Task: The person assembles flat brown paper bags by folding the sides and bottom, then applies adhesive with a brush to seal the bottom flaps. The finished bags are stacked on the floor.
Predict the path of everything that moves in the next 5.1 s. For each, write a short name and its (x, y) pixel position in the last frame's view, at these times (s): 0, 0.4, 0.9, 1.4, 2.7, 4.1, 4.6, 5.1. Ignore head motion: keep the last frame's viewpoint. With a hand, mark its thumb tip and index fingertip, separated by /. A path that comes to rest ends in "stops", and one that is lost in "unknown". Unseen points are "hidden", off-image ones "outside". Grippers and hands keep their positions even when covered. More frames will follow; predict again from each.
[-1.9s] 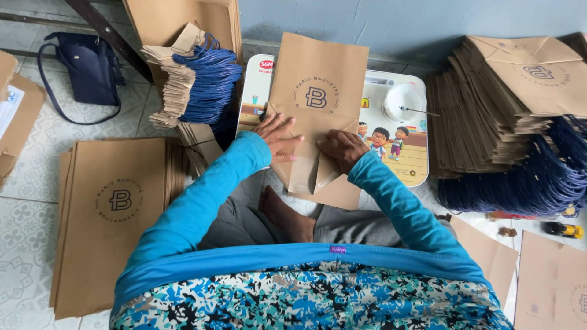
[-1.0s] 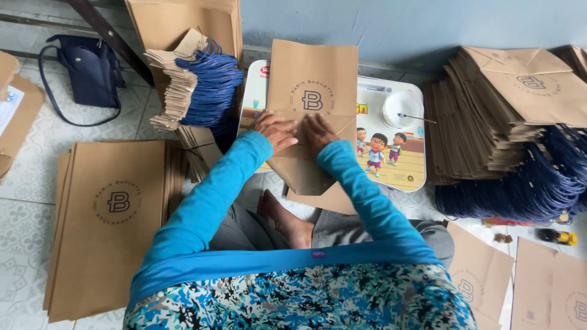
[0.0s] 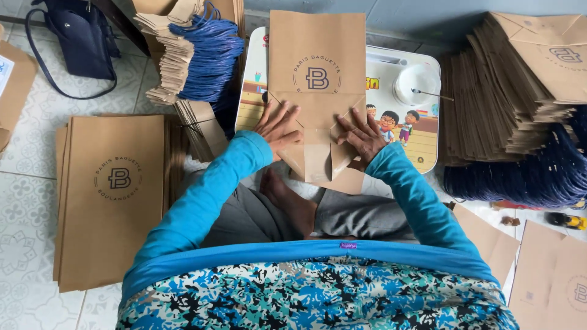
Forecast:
brown paper bag with logo: (317, 94) (318, 82) (317, 82) (315, 81) (312, 80) (311, 77) (312, 76) (315, 77)
left hand: (278, 158)/(295, 140) (297, 142)/(290, 130) (302, 135)/(307, 108) (300, 136)/(305, 113) (300, 134)/(303, 110) (269, 150)/(270, 135) (292, 111)/(274, 87) (275, 91)/(268, 87)
right hand: (340, 165)/(337, 139) (335, 150)/(342, 132) (333, 140)/(346, 105) (323, 143)/(321, 117) (302, 126)/(303, 105) (318, 134)/(320, 104) stops

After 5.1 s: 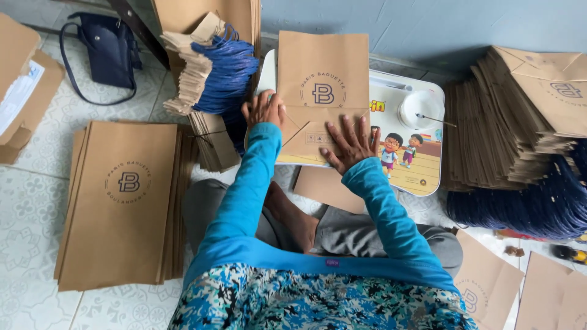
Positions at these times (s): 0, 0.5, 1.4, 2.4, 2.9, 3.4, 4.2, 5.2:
brown paper bag with logo: (323, 97) (323, 96) (320, 95) (320, 101) (326, 172) (440, 223) (468, 292) hidden
left hand: (284, 108)/(277, 104) (312, 143)/(310, 121) (323, 147)/(328, 123) (298, 136)/(280, 107) (279, 200)/(266, 176) (356, 265)/(363, 243) (443, 320)/(425, 280) (186, 200)/(171, 185)
right hand: (323, 153)/(329, 125) (323, 151)/(330, 124) (352, 157)/(357, 142) (351, 130)/(367, 111) (362, 192)/(377, 177) (468, 290)/(500, 279) (476, 320)/(501, 325) (259, 238)/(253, 221)

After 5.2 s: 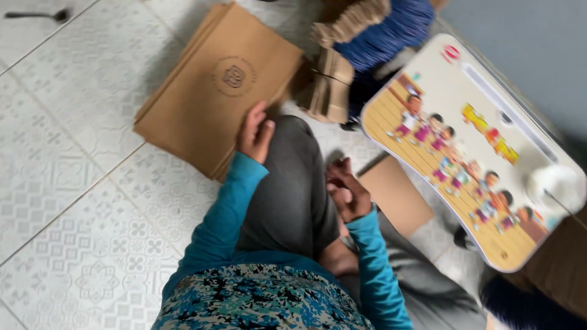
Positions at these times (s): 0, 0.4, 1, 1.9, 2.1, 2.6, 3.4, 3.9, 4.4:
brown paper bag with logo: (220, 90) (212, 95) (229, 102) (423, 167) (435, 178) (446, 165) (508, 181) (472, 196) (464, 181)
left hand: (270, 123)/(261, 103) (151, 133)/(119, 121) (160, 156)/(156, 151) (443, 179)/(436, 123) (514, 293)/(558, 207) (488, 279)/(524, 192) (534, 207)/(504, 215) (519, 249)/(482, 231) (501, 179)/(521, 194)
right hand: (330, 185)/(330, 168) (229, 151)/(219, 136) (243, 145)/(241, 144) (464, 247)/(468, 240) (445, 258)/(440, 257) (511, 282)/(565, 217) outside (506, 286)/(515, 285) (530, 238)/(522, 184)

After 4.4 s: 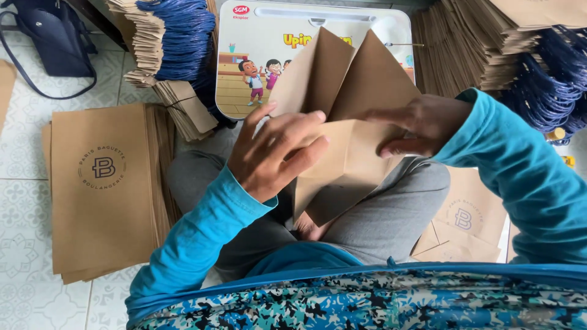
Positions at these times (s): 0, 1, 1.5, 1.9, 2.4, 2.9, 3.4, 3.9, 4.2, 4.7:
brown paper bag with logo: (341, 133) (297, 122) (331, 123) (336, 115) (350, 121) (342, 119) (345, 143) (362, 176) (353, 171) (326, 141)
left hand: (305, 136)/(323, 139) (308, 149)/(294, 139) (312, 154)/(299, 156) (305, 149)/(291, 148) (325, 142)/(336, 158) (349, 157)/(342, 161) (307, 114)/(313, 101) (330, 141)/(328, 142) (315, 133)/(323, 127) (377, 238)/(344, 179)
right hand: (386, 156)/(357, 117) (333, 148)/(327, 129) (348, 161)/(341, 153) (366, 153)/(364, 147) (375, 155)/(363, 136) (366, 153)/(363, 146) (386, 184)/(382, 178) (367, 120)/(364, 122) (377, 127)/(373, 119) (377, 86)/(360, 87)

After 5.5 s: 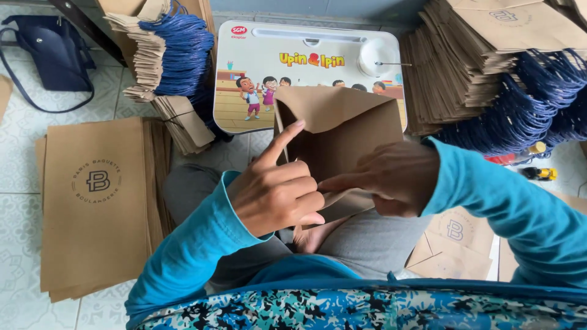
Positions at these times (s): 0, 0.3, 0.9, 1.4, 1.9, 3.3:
brown paper bag with logo: (338, 156) (328, 155) (330, 151) (327, 144) (331, 143) (317, 134)
left hand: (328, 207)/(302, 200) (315, 180)/(288, 179) (320, 206)/(327, 160) (319, 196)/(325, 169) (313, 184)/(315, 182) (344, 177)/(343, 165)
right hand: (375, 203)/(321, 186) (371, 199)/(365, 198) (374, 167)/(343, 120) (350, 170)/(358, 145) (341, 190)/(340, 182) (358, 169)/(357, 165)

